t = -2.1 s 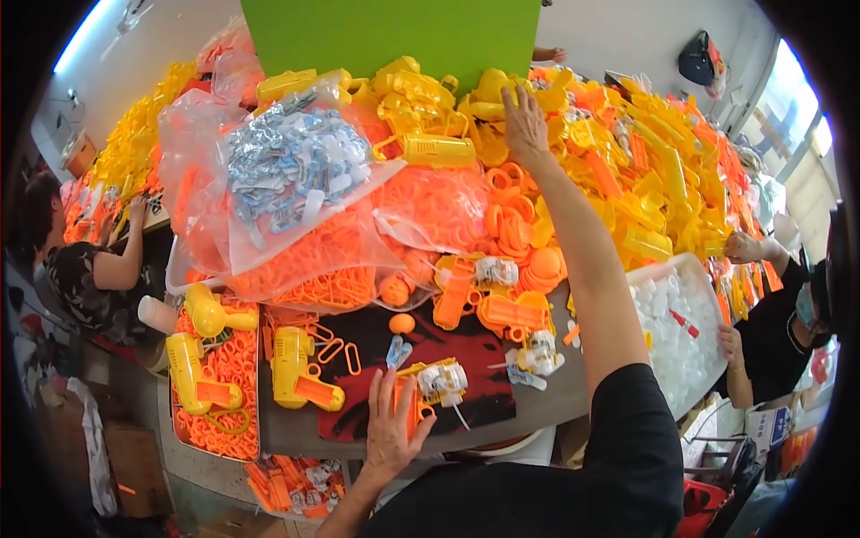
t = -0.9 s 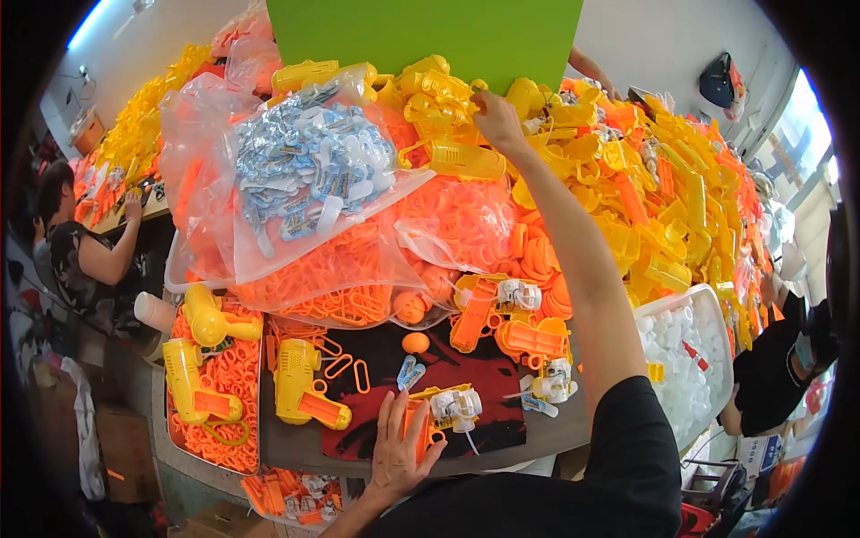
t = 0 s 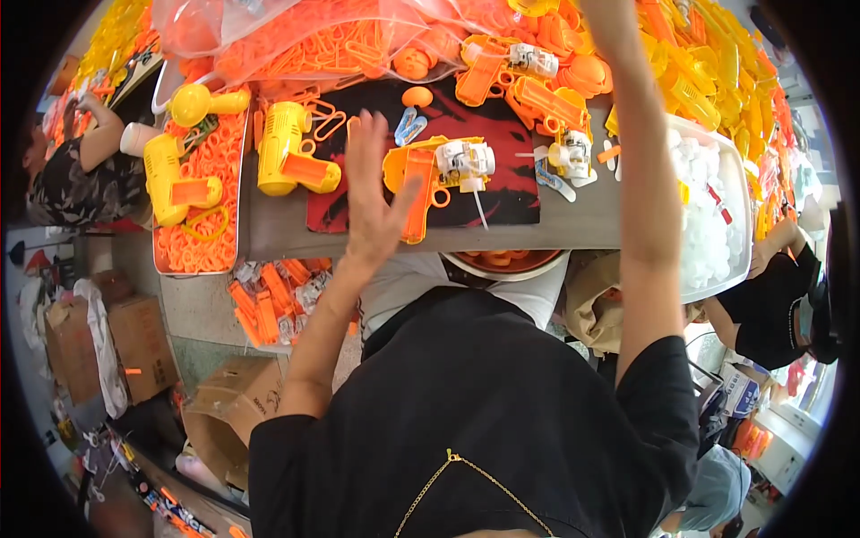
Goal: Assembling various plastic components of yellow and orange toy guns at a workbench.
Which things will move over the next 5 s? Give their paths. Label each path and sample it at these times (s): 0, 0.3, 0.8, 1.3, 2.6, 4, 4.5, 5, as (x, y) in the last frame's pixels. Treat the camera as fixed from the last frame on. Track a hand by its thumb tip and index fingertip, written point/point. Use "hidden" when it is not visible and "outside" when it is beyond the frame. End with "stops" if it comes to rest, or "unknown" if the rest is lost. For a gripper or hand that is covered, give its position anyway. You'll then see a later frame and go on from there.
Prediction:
yellow toy gun body with orange grip and white mechanism: (433, 168) (433, 168) (420, 184) (415, 188) (424, 192) (455, 206) (459, 180) (397, 156)
yellow toy gun shell half: (466, 22) (443, 130) (451, 162) (446, 168) (451, 178) (452, 198) (455, 173) (388, 159)
left hand: (413, 179)/(366, 123) (459, 146)/(422, 80) (456, 187)/(474, 130) (427, 191)/(457, 139) (423, 197)/(458, 147) (451, 232)/(458, 175) (446, 200)/(459, 135) (396, 179)/(382, 113)
right hand: outside (459, 190)/(448, 179) (474, 185)/(479, 124) (467, 193)/(473, 131) (469, 197)/(471, 140) (477, 190)/(471, 172) (464, 209)/(484, 121) (480, 188)/(473, 149)

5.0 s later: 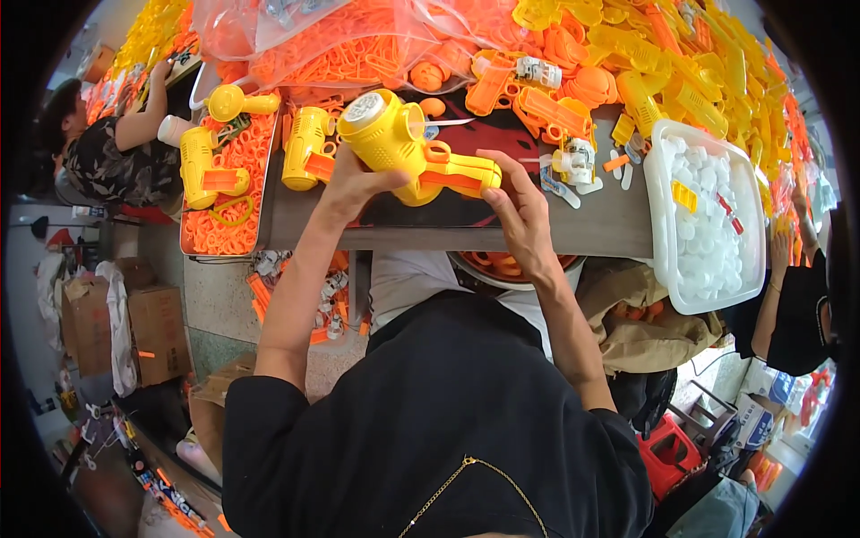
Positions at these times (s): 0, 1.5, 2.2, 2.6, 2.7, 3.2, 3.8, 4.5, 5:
yellow toy gun body with orange grip and white mechanism: (408, 151) (419, 151) (421, 148) (413, 143) (415, 145) (428, 174) (425, 181) (448, 178) (486, 180)
yellow toy gun shell half: (400, 153) (408, 156) (409, 152) (399, 148) (403, 151) (419, 180) (421, 201) (442, 182) (486, 190)
left hand: (406, 170)/(398, 113) (445, 196)/(419, 115) (454, 180)/(442, 134) (451, 178)/(431, 136) (455, 178)/(434, 140) (419, 183)/(414, 95) (446, 255)/(430, 140) (449, 203)/(425, 135) (487, 217)/(476, 151)
right hand: (485, 185)/(481, 149) (486, 202)/(504, 167) (472, 214)/(499, 171) (470, 210)/(487, 168) (472, 209)/(489, 170) (488, 221)/(496, 187) (450, 207)/(455, 157) (490, 201)/(539, 157) (491, 205)/(494, 147)

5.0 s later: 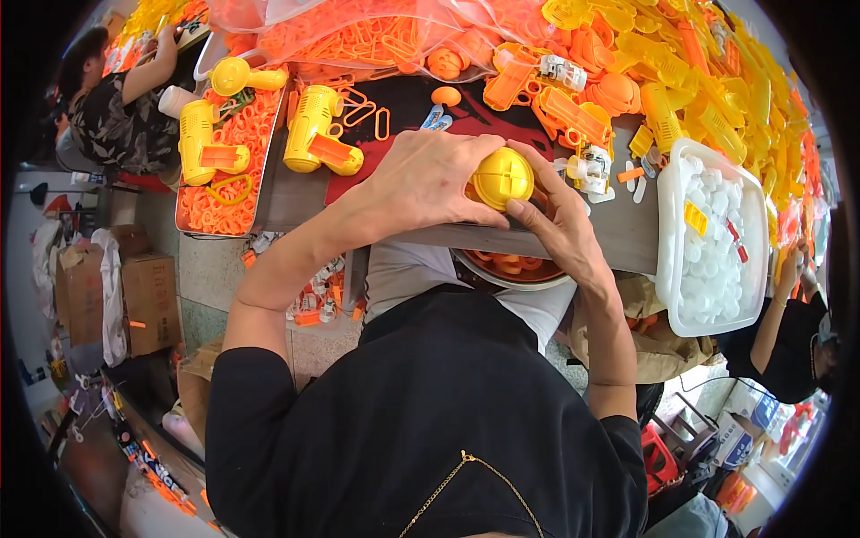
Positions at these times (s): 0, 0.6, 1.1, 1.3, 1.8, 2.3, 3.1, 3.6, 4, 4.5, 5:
yellow toy gun shell half: (499, 190) (500, 188) (501, 187) (501, 180) (501, 183) (504, 191) (517, 187) (513, 182) (498, 181) (489, 180) (485, 197)
left hand: (497, 219)/(493, 148) (497, 218)/(500, 148) (491, 217)/(492, 142) (453, 163)/(468, 109) (434, 157)/(454, 126) (480, 192)/(500, 115) (490, 212)/(513, 138) (449, 172)/(460, 131) (428, 186)/(440, 139) (479, 197)/(495, 134) (449, 226)/(477, 158)
right hand: (502, 207)/(511, 146) (509, 204)/(514, 146) (501, 207)/(514, 140) (506, 205)/(514, 142) (499, 205)/(505, 141) (499, 213)/(502, 149) (502, 204)/(525, 143) (510, 201)/(526, 142) (496, 208)/(516, 135) (504, 225)/(550, 144) (511, 223)/(531, 150)

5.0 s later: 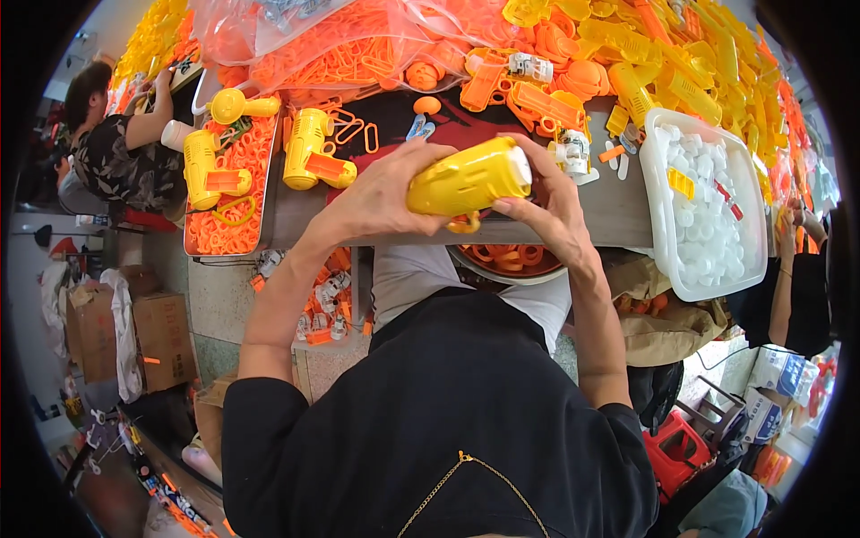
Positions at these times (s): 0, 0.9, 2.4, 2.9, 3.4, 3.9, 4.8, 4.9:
yellow toy gun body with orange grip and white mechanism: (470, 183) (425, 136) (412, 156) (390, 155) (380, 157) (482, 164) (476, 151) (476, 152)
yellow toy gun shell half: (466, 188) (412, 140) (399, 159) (381, 155) (372, 161) (479, 169) (473, 155) (473, 155)
orange nozzle ring: hidden hidden hidden hidden hidden (518, 123) (501, 128) (505, 129)
left hand: (438, 222)/(454, 154) (455, 171)/(427, 97) (422, 190)/(417, 114) (401, 176)/(379, 129) (406, 179)/(381, 117) (487, 193)/(492, 112) stops
right hand: (492, 207)/(501, 139) (496, 189)/(503, 150) (483, 209)/(488, 166) (516, 253)/(517, 245) (487, 268)/(486, 257) (547, 114)/(526, 102) (511, 137)/(502, 111) (513, 143)/(499, 111)

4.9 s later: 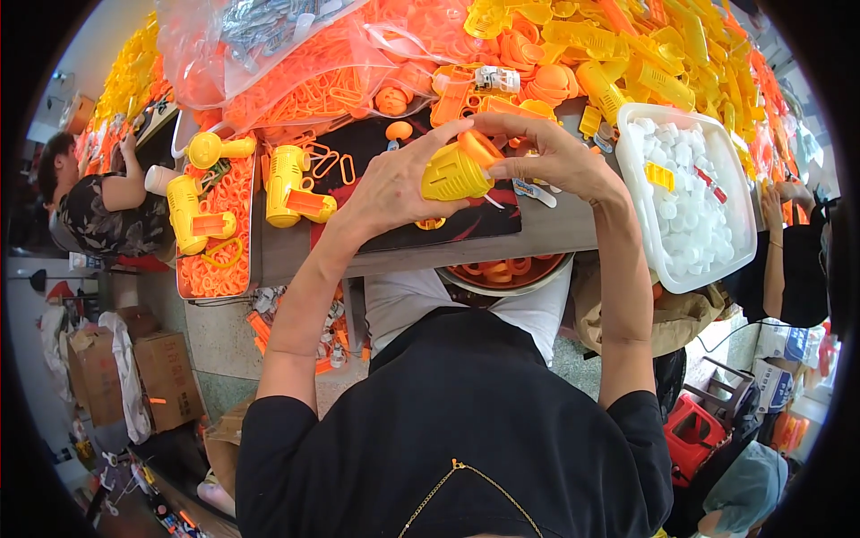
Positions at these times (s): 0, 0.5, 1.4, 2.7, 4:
yellow toy gun body with orange grip and white mechanism: (453, 175) (456, 178) (451, 174) (405, 181) (414, 146)
yellow toy gun shell half: (450, 179) (453, 180) (448, 176) (397, 186) (410, 149)
orange nozzle ring: (480, 149) (488, 161) (484, 161) (390, 134) (381, 115)
left hand: (466, 209)/(466, 128) (466, 209)/(464, 120) (467, 206)/(460, 119) (383, 173)/(380, 125) (438, 154)/(388, 118)
right hand: (488, 164)/(472, 131) (494, 183)/(477, 146) (508, 186)/(475, 144) (586, 142)/(595, 156) (434, 188)/(451, 140)

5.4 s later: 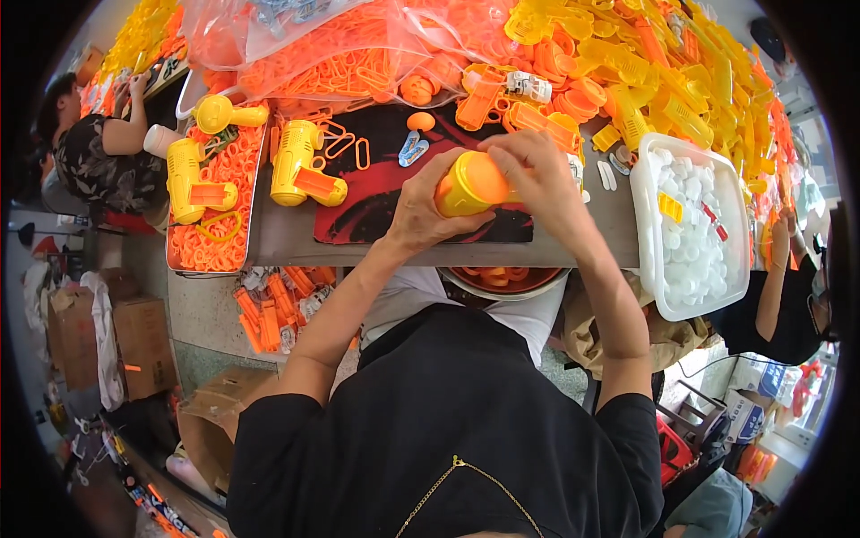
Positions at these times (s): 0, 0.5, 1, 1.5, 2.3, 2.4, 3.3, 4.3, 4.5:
yellow toy gun body with orange grip and white mechanism: (465, 191) (487, 210) (473, 203) (331, 219) (458, 217) (462, 217) (368, 242) (376, 273) (362, 277)
yellow toy gun shell half: (460, 196) (481, 214) (470, 207) (329, 232) (446, 229) (450, 229) (361, 246) (371, 276) (358, 281)
orange nozzle ring: (476, 182) (504, 206) (490, 196) hidden hidden hidden (326, 198) (335, 230) (318, 241)
orange domed cap: (485, 176) (510, 202) (493, 192) hidden hidden hidden hidden hidden hidden
left hand: (489, 217)/(471, 153) (494, 234)/(501, 169) (490, 224)/(474, 167) (354, 232)/(287, 198) (465, 240)/(436, 164) (472, 242)/(442, 166) (355, 212)/(339, 189) (366, 245)/(347, 218) (350, 253)/(332, 227)
right hand: (493, 153)/(486, 149) (528, 139)/(508, 135) (440, 137)/(450, 156) (420, 118)/(440, 113) (527, 132)/(478, 156) (521, 136)/(473, 163) (447, 157)/(454, 158) (380, 145)/(371, 135) (342, 139)/(335, 127)

